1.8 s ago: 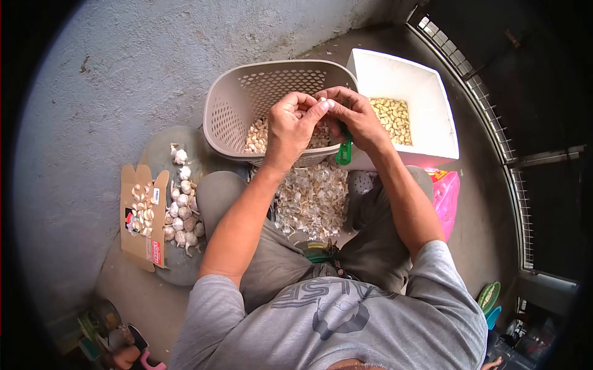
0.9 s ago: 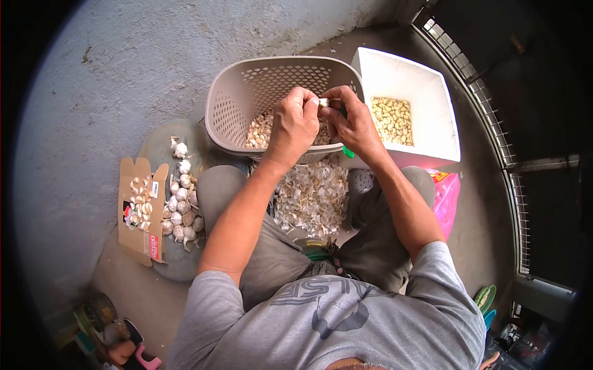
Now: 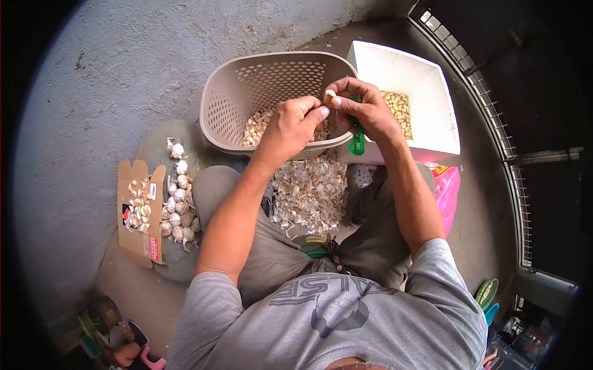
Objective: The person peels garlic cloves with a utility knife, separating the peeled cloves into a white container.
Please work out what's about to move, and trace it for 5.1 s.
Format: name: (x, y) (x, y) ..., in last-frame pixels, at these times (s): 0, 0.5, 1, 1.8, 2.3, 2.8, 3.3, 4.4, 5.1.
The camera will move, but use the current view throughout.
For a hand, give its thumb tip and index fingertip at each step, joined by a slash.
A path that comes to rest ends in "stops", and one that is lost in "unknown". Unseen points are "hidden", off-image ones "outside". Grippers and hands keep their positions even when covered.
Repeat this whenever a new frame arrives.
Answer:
green utility knife: (358, 135) (355, 139) (344, 106) (348, 141) (356, 138) (339, 111) hidden (342, 107) (344, 108)
garlic clove: (329, 95) (326, 105) (323, 103) (320, 101) (336, 92) (324, 106) (330, 102) (323, 108) (323, 109)
left hand: (328, 111)/(323, 115) (317, 103)/(323, 109) (316, 103)/(321, 104) (315, 97)/(318, 100) (338, 123)/(334, 125) (313, 98)/(320, 106) (327, 96)/(331, 104) (317, 107)/(318, 111) (317, 107)/(320, 111)
right hand: (334, 98)/(329, 94) (322, 113)/(322, 102) (323, 114)/(324, 99) (326, 98)/(320, 96) (339, 88)/(334, 91) (327, 116)/(338, 105) (339, 109)/(342, 105) (325, 113)/(321, 101) (328, 116)/(323, 103)

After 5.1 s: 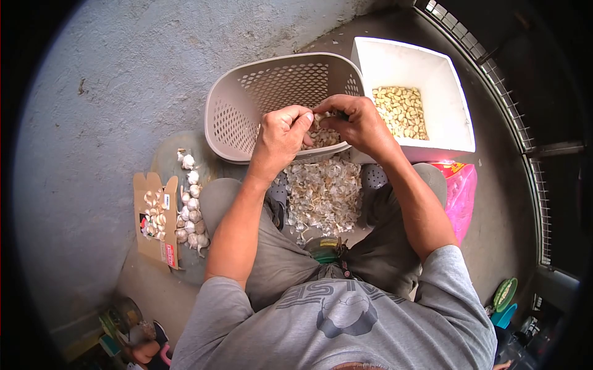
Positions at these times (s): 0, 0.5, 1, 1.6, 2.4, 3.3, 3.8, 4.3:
green utility knife: (340, 115) (340, 115) (353, 147) (397, 110) (335, 232) (389, 245) (388, 243) (390, 238)
garlic clove: (318, 117) (318, 116) (322, 102) (405, 61) hidden hidden hidden hidden
left hand: (311, 116)/(315, 120) (312, 116)/(315, 120) (319, 126)/(320, 132) (340, 170)/(342, 162) (340, 232)/(325, 201) (248, 277)/(259, 261) (252, 283)/(257, 266) (241, 276)/(245, 257)
right hand: (323, 124)/(317, 112) (324, 123)/(317, 112) (325, 105)/(321, 100) (420, 66)/(414, 69) (347, 212)/(336, 180) (394, 239)/(388, 218) (392, 240)/(386, 219) (395, 230)/(388, 213)

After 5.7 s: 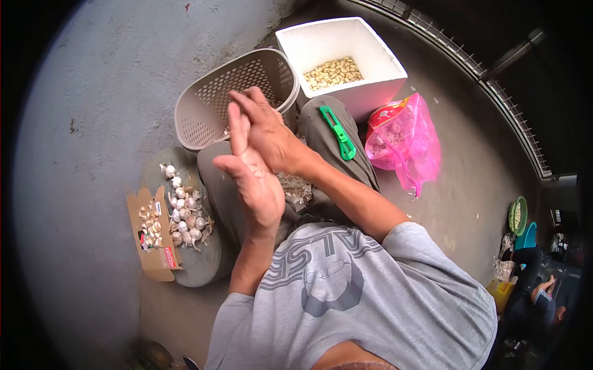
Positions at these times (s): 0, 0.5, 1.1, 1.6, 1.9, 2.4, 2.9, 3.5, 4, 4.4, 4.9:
pink mesh bag: (404, 141) (404, 141) (404, 141) (403, 130) (403, 125) (400, 125) (396, 123) stops
left hand: (205, 180)/(242, 104) (311, 185)/(278, 107) (270, 156)/(261, 144) (294, 160)/(289, 148) (301, 165)/(295, 153) (308, 165)/(303, 153) (310, 170)/(306, 163) (310, 168)/(305, 162) (309, 171)/(306, 165) stops
right hand: (248, 140)/(239, 96) (258, 103)/(254, 91) (430, 188)/(426, 196) (386, 124)/(385, 119) (384, 114)/(382, 108) (391, 126)/(390, 120) (394, 128)/(392, 123) (390, 130)/(389, 125) stops

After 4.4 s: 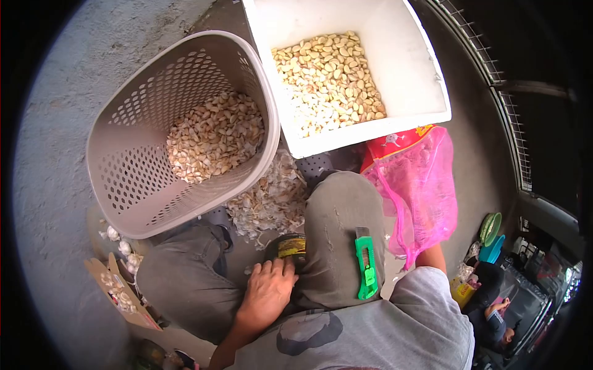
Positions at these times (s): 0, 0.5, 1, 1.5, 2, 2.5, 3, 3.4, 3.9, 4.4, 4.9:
garlic bulb: hidden hidden hidden hidden (427, 211) (442, 260) (269, 355) (253, 328) (254, 315) (248, 321) (251, 323)
pink mesh bag: (411, 189) (411, 188) (412, 188) (416, 193) (426, 210) (421, 217) stops
left hand: (296, 279)/(288, 265) (296, 280)/(288, 266) (296, 282)/(289, 267) (296, 286)/(288, 273) (296, 294)/(290, 279) (307, 345)/(304, 333) (265, 353)/(253, 356) (245, 341)/(233, 327) (249, 324)/(228, 296) (228, 324)/(241, 306) (233, 314)/(245, 301)
right hand: (394, 170)/(394, 159) (392, 170)/(392, 160) (391, 171)/(390, 161) (405, 191)/(405, 179) (432, 213)/(431, 200) (445, 265)/(448, 251) outside/(257, 339) (258, 337)/(243, 302) (257, 323)/(244, 300) (253, 320)/(257, 310) (255, 324)/(261, 320)

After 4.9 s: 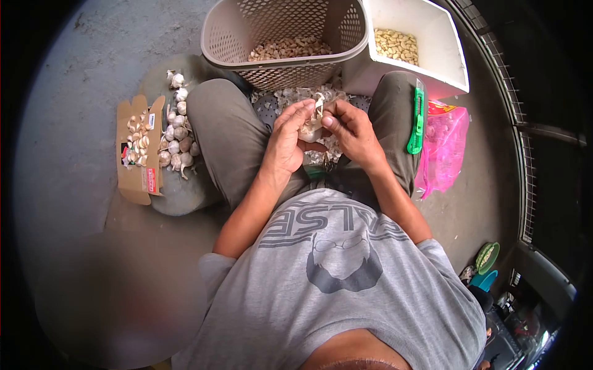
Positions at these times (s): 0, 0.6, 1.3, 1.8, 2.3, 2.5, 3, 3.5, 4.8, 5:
garlic bulb: (310, 128) (302, 124) (312, 129) (301, 123) (307, 126) (317, 117) (317, 121) (315, 115) (308, 120) (297, 121)
left hand: (305, 105)/(316, 106) (286, 103)/(296, 103) (295, 97)/(305, 103) (276, 96)/(286, 103) (283, 96)/(292, 108) (289, 94)/(298, 104) (298, 95)/(311, 105) (306, 99)/(316, 104) (298, 99)/(306, 97) (291, 99)/(296, 96)
right hand: (321, 118)/(324, 122) (333, 114)/(338, 107) (321, 120)/(325, 122) (326, 116)/(328, 103) (318, 129)/(325, 128) (334, 112)/(340, 113) (333, 117)/(335, 115) (326, 119)/(327, 118) (345, 119)/(349, 119) (336, 125)/(343, 125)

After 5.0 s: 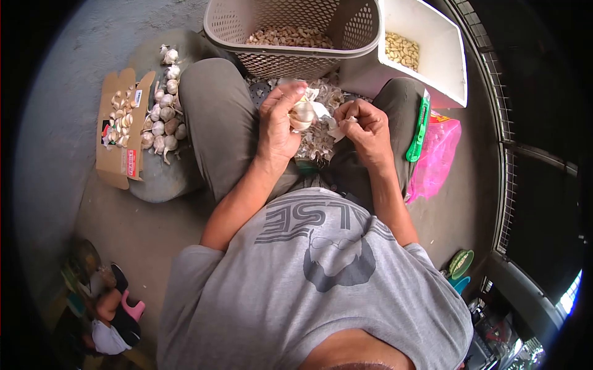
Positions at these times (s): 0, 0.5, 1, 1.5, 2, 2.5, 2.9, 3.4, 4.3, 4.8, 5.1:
garlic bulb: (302, 114) (314, 122) (334, 111) (302, 106) (316, 113) (320, 110) (323, 109) (325, 109) (323, 102) (315, 112) (317, 124)
left hand: (299, 90)/(304, 87) (325, 121)/(318, 80) (346, 116)/(339, 105) (280, 89)/(308, 101) (306, 96)/(320, 100) (314, 100)/(315, 96) (308, 96)/(313, 103) (309, 93)/(313, 99) (312, 88)/(327, 91) (320, 98)/(324, 111) (311, 95)/(320, 111)
right hand: (342, 124)/(349, 125) (331, 118)/(322, 104) (348, 103)/(340, 107) (329, 115)/(337, 121) (330, 117)/(335, 119) (315, 124)/(323, 98) (327, 115)/(326, 100) (330, 115)/(325, 97) (324, 115)/(332, 99) (320, 116)/(327, 119) (327, 110)/(331, 116)

